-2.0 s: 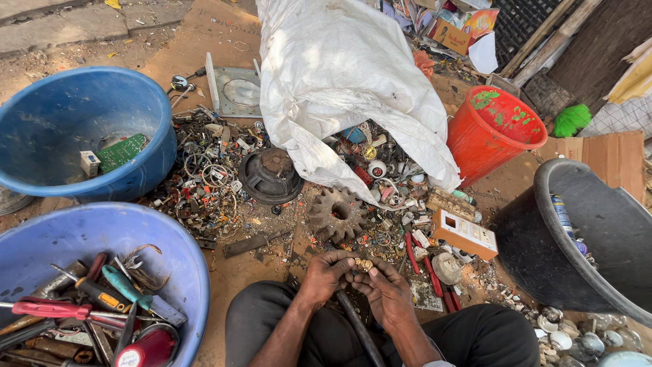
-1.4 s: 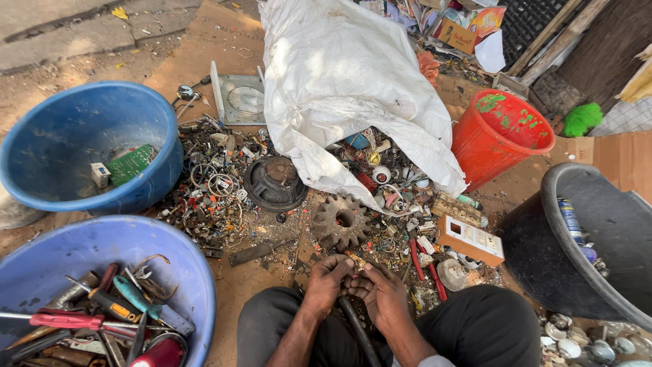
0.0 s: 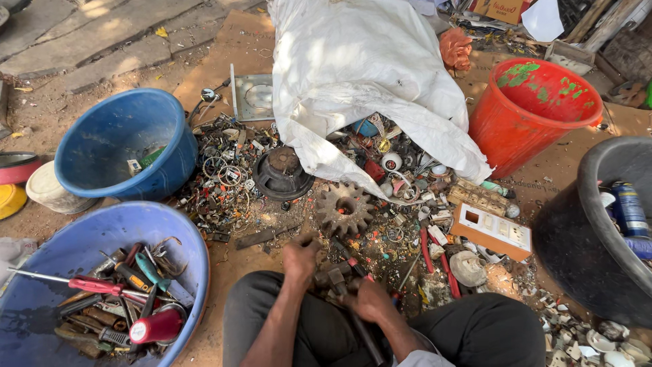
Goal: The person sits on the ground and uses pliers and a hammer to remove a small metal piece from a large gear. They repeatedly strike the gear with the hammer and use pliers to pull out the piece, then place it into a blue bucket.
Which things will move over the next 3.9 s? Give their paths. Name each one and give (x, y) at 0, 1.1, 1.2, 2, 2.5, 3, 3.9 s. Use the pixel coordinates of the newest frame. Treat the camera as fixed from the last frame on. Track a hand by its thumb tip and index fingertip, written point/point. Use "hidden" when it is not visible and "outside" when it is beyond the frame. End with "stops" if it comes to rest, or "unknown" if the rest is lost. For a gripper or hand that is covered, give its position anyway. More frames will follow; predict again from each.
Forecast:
steel hammer: (347, 302) (327, 274) stops
red and black handled pliers: (351, 262) (346, 249) (350, 257) (337, 273) stops
small brass fitting: (311, 242) (313, 232) (315, 229) (324, 236) (327, 237) (326, 236) (290, 209)
left hand: (318, 244)/(316, 234) (311, 227)/(309, 228) (312, 227)/(310, 227) (319, 233)/(320, 229) (322, 234)/(323, 229) (321, 234)/(322, 230) (298, 208)/(298, 207)
right hand: (341, 302)/(351, 289) (361, 267)/(373, 264) (367, 270)/(385, 281) (337, 307)/(337, 298) (338, 302)/(339, 296) (327, 296)/(331, 298) (333, 289)/(334, 290)

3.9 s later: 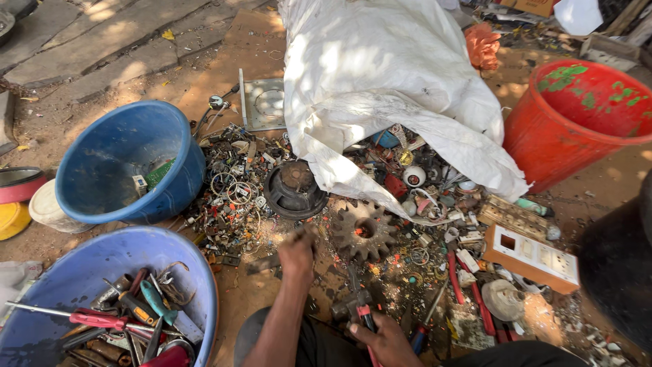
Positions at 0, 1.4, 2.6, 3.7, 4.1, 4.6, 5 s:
steel hammer: (349, 314) (349, 314) (370, 244) (381, 227) (369, 233) (373, 222) (365, 242)
red and black handled pliers: (362, 309) (335, 304) (337, 277) stops
small brass fitting: (305, 234) (351, 227) (343, 236) (344, 231) (343, 235) (340, 230) (337, 246)
left hand: (314, 234)/(313, 233) (345, 230)/(350, 224) (337, 239)/(341, 238) (337, 241)/(342, 233) (336, 241)/(338, 235) stops
right hand: (354, 327)/(354, 325) (337, 341)/(345, 335) (375, 262)/(390, 233) (384, 253)/(397, 233) (374, 259)/(385, 238) (376, 249)/(387, 229) (372, 264)/(387, 243)

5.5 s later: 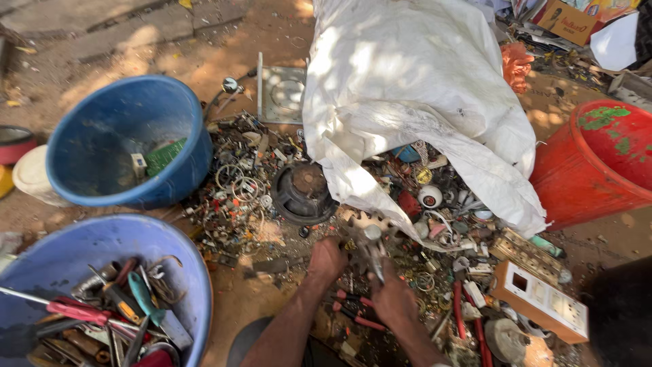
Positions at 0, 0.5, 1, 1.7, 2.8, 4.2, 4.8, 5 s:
steel hammer: (372, 253) (364, 250) (367, 263) (381, 257) (383, 247) (390, 307) (396, 355) (396, 355)
small brass fitting: (344, 244) (343, 245) (343, 243) (341, 233) (340, 230) (319, 227) (382, 302) (388, 305)
left hand: (341, 251)/(343, 241) (337, 253)/(346, 240) (338, 248)/(343, 240) (339, 244)/(338, 239) (336, 241)/(338, 237) (320, 233)/(326, 223) (380, 303)/(381, 301) (387, 309)/(391, 301)
right hand: (375, 278)/(387, 263) (368, 269)/(378, 254) (370, 286)/(384, 264) (378, 282)/(393, 259) (380, 269)/(392, 255) (378, 329)/(380, 301) (389, 315)/(388, 302) (396, 304)/(394, 301)

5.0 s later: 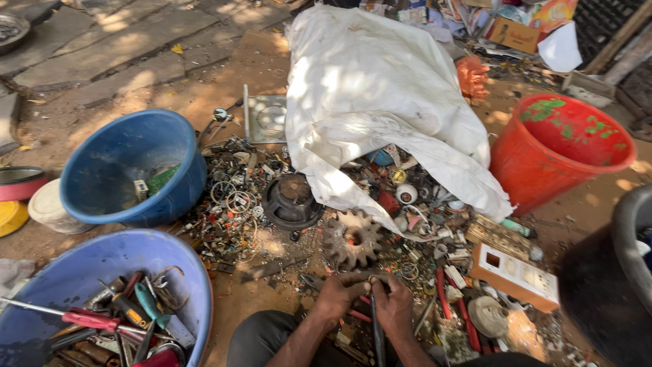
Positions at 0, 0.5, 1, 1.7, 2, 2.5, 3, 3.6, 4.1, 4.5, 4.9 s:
steel hammer: (376, 314) (374, 287) (376, 293) (375, 268) (378, 245) (377, 239) (369, 231) (370, 274) (366, 314) stops
small brass fitting: (368, 282) (338, 251) (332, 246) (329, 244) (329, 245) (331, 245) (330, 247) (324, 238) (359, 275) (371, 318) (369, 315)
left hand: (367, 286)/(370, 279) (337, 250)/(339, 248) (330, 247)/(331, 239) (328, 245)/(327, 239) (328, 247)/(327, 240) (329, 248)/(328, 242) (328, 250)/(329, 243) (326, 242)/(329, 240) (354, 274)/(357, 271) (368, 318)/(368, 312) (369, 317)/(362, 312)
right hand: (374, 280)/(372, 278) (368, 285)/(373, 277) (366, 304)/(373, 300) (369, 286)/(373, 285) (370, 269)/(373, 263) (368, 257)/(377, 237) (366, 256)/(370, 242) (366, 296)/(371, 304) (384, 280)/(376, 279) (380, 318)/(383, 309) (376, 322)/(376, 316)

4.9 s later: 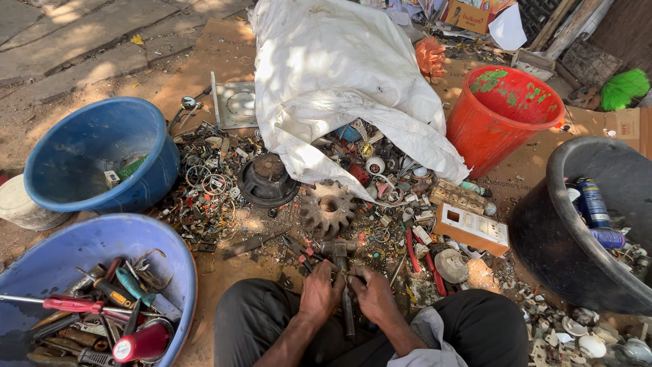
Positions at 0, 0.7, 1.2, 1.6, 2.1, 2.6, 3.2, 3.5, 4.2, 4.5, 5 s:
steel hammer: (343, 280) (343, 280) (343, 280) (343, 280) (343, 280) (343, 280) (343, 280) (343, 280) (338, 267) stops
small brass fitting: (342, 273) (344, 268) (330, 259) (338, 261) (319, 254) (334, 247) (342, 245) (334, 238) (287, 204) (259, 185) (261, 183)
left hand: (342, 274)/(336, 271) (341, 272)/(340, 266) (325, 257)/(335, 258) (325, 256)/(341, 260) (320, 255)/(323, 252) (327, 248)/(337, 241) (333, 245)/(339, 243) (334, 240)/(333, 235) (295, 204)/(288, 198) (264, 187)/(258, 186) (262, 185)/(258, 184)
right hand: (350, 279)/(350, 275) (348, 274)/(348, 276) (353, 262)/(355, 256) (361, 252)/(360, 251) (390, 245)/(389, 241) (448, 233)/(433, 237) (340, 256)/(341, 244) (339, 260)/(343, 240) (333, 283)/(342, 273) stops

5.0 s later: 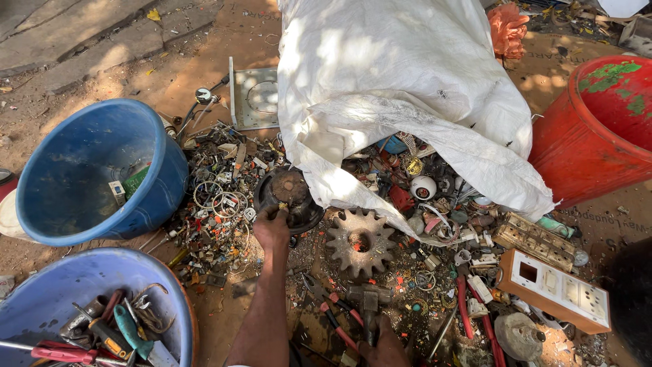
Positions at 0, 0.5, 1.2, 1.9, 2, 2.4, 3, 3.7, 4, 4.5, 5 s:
steel hammer: (370, 315) (369, 314) (369, 314) (370, 314) (369, 315) (370, 314) (369, 317) (380, 274) (366, 277) (372, 270) (359, 274)
small brass fitting: (283, 206) (280, 204) (278, 201) (275, 203) (277, 204) (276, 202) (342, 249) (338, 252) (337, 254) (333, 251) (258, 243)
left hand: (284, 210)/(280, 206) (281, 210)/(275, 204) (279, 206)/(273, 200) (275, 206)/(271, 201) (277, 207)/(273, 202) (277, 208)/(273, 201) (345, 260)/(347, 252) (337, 260)/(339, 251) (339, 261)/(340, 251) (325, 260)/(329, 243) (263, 240)/(262, 232)
right hand: (361, 345)/(370, 329) (360, 346)/(369, 327) (360, 344)/(369, 328) (361, 345)/(371, 328) (360, 345)/(369, 329) (362, 345)/(369, 325) (359, 345)/(363, 344) (376, 314)/(386, 293) (370, 308)/(384, 285) (373, 305)/(383, 284) (365, 306)/(376, 279)

